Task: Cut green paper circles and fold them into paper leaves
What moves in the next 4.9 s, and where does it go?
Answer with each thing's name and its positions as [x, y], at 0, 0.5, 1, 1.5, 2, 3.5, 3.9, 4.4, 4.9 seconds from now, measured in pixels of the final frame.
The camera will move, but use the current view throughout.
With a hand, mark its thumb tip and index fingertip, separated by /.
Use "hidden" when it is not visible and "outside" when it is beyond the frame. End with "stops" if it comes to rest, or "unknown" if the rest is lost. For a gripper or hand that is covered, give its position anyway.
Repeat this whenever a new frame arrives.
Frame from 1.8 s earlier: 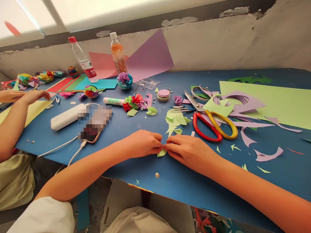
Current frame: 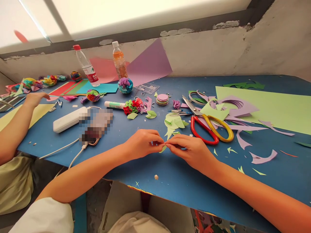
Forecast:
small folded green paper leaf: [163, 149] [166, 145] [167, 141] [168, 142] [167, 141] [165, 142] [160, 131] stops
light green paper leaf piece: [132, 116] [132, 116] [132, 116] [132, 116] [132, 116] [132, 116] [136, 119] [152, 140] [159, 144]
left hand: [164, 144]/[163, 147] [165, 142]/[168, 142] [167, 141]/[170, 141] [167, 141]/[171, 141] [166, 143]/[172, 142] [167, 147]/[160, 139] [138, 119]/[141, 115] [154, 131]/[162, 130] [157, 146]/[163, 140]
right hand: [169, 143]/[165, 147] [168, 142]/[168, 147] [171, 140]/[170, 144] [171, 140]/[170, 144] [172, 140]/[168, 143] [169, 141]/[169, 145] [176, 126]/[172, 119] [168, 142]/[164, 133] [164, 145]/[161, 136]

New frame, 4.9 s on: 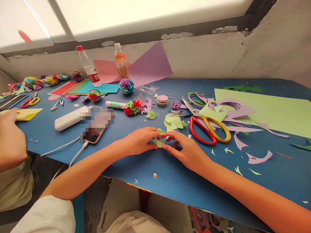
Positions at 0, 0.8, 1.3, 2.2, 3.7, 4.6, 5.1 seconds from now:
light green paper leaf piece: [158, 143] [161, 144] [157, 149] [160, 153] [159, 153] [160, 148] [159, 145]
left hand: [157, 145]/[163, 139] [165, 139]/[165, 129] [163, 144]/[157, 140] [160, 148]/[160, 150] [160, 149]/[158, 150] [163, 144]/[161, 145] [162, 142]/[164, 144]
right hand: [163, 144]/[160, 136] [164, 144]/[165, 136] [162, 146]/[160, 143] [166, 148]/[163, 150] [167, 148]/[166, 150] [168, 142]/[166, 143] [169, 142]/[165, 144]

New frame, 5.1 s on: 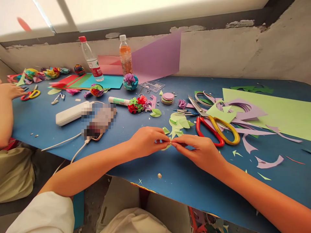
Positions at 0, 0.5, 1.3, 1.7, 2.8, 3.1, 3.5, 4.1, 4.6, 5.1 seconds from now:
light green paper leaf piece: [167, 146] [172, 140] [176, 138] [176, 140] [174, 144] [174, 144] [174, 138] [173, 145] [174, 142] [173, 147]
left hand: [168, 142]/[170, 145] [172, 137]/[174, 139] [174, 137]/[178, 135] [176, 137]/[177, 137] [174, 142]/[175, 141] [174, 143]/[174, 141] [169, 136]/[176, 131] [171, 142]/[173, 138] [170, 139]/[173, 136] [175, 145]/[172, 142]
right hand: [176, 142]/[171, 144] [174, 141]/[173, 138] [181, 137]/[177, 138] [179, 138]/[176, 140] [175, 138]/[174, 143] [175, 139]/[172, 141] [176, 137]/[174, 137] [175, 139]/[172, 141] [175, 137]/[172, 137] [174, 140]/[169, 142]

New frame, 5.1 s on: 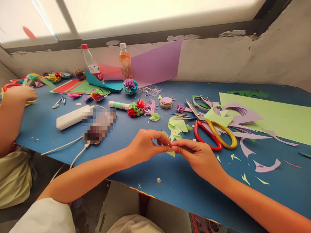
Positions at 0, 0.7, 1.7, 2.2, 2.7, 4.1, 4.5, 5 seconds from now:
light green paper leaf piece: [171, 151] [171, 142] [165, 156] [165, 157] [164, 157] [169, 150] [171, 149] [172, 150]
left hand: [173, 149]/[170, 146] [171, 139]/[168, 134] [163, 153]/[164, 154] [166, 155]/[166, 154] [164, 156]/[166, 156] [168, 145]/[166, 146] [170, 146]/[167, 147] [169, 149]/[170, 149]
right hand: [171, 145]/[167, 146] [173, 143]/[173, 141] [172, 151]/[168, 155] [171, 152]/[169, 156] [172, 153]/[169, 157] [173, 147]/[172, 153] [175, 147]/[172, 148] [177, 147]/[170, 147]

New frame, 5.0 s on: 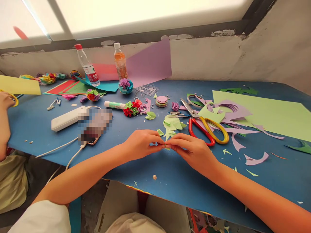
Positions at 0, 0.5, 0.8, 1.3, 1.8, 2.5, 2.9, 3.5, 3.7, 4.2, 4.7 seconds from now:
light green paper leaf piece: [166, 147] [164, 146] [165, 146] [167, 142] [167, 143] [167, 143] [166, 145] [164, 149] [165, 148] [168, 140] [164, 144]
left hand: [164, 146]/[165, 145] [163, 145]/[163, 147] [163, 145]/[163, 148] [165, 141]/[166, 139] [164, 143]/[170, 143] [165, 144]/[170, 144] [164, 143]/[167, 143] [164, 149]/[161, 149] [166, 149]/[160, 148] [173, 149]/[169, 137] [164, 140]/[165, 138]
right hand: [171, 143]/[164, 144] [169, 145]/[164, 145] [169, 145]/[164, 146] [170, 140]/[168, 143] [171, 141]/[167, 143] [172, 142]/[169, 143] [170, 143]/[169, 144] [169, 146]/[164, 149] [169, 146]/[165, 150] [167, 142]/[169, 139] [170, 145]/[168, 146]

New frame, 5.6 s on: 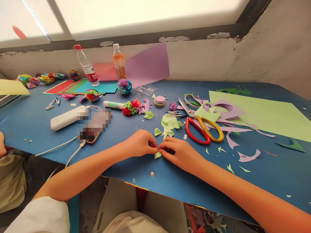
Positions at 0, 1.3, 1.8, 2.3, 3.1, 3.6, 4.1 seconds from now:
light green paper leaf piece: [158, 154] [158, 153] [160, 148] [159, 145] [164, 139] stops
left hand: [157, 149]/[156, 151] [157, 148]/[156, 150] [161, 144]/[161, 145] [160, 141]/[160, 144] [162, 136]/[163, 139] stops
right hand: [162, 149]/[159, 151] [162, 148]/[161, 150] [166, 145]/[165, 145] [165, 142]/[162, 141] [166, 138]/[166, 141] stops

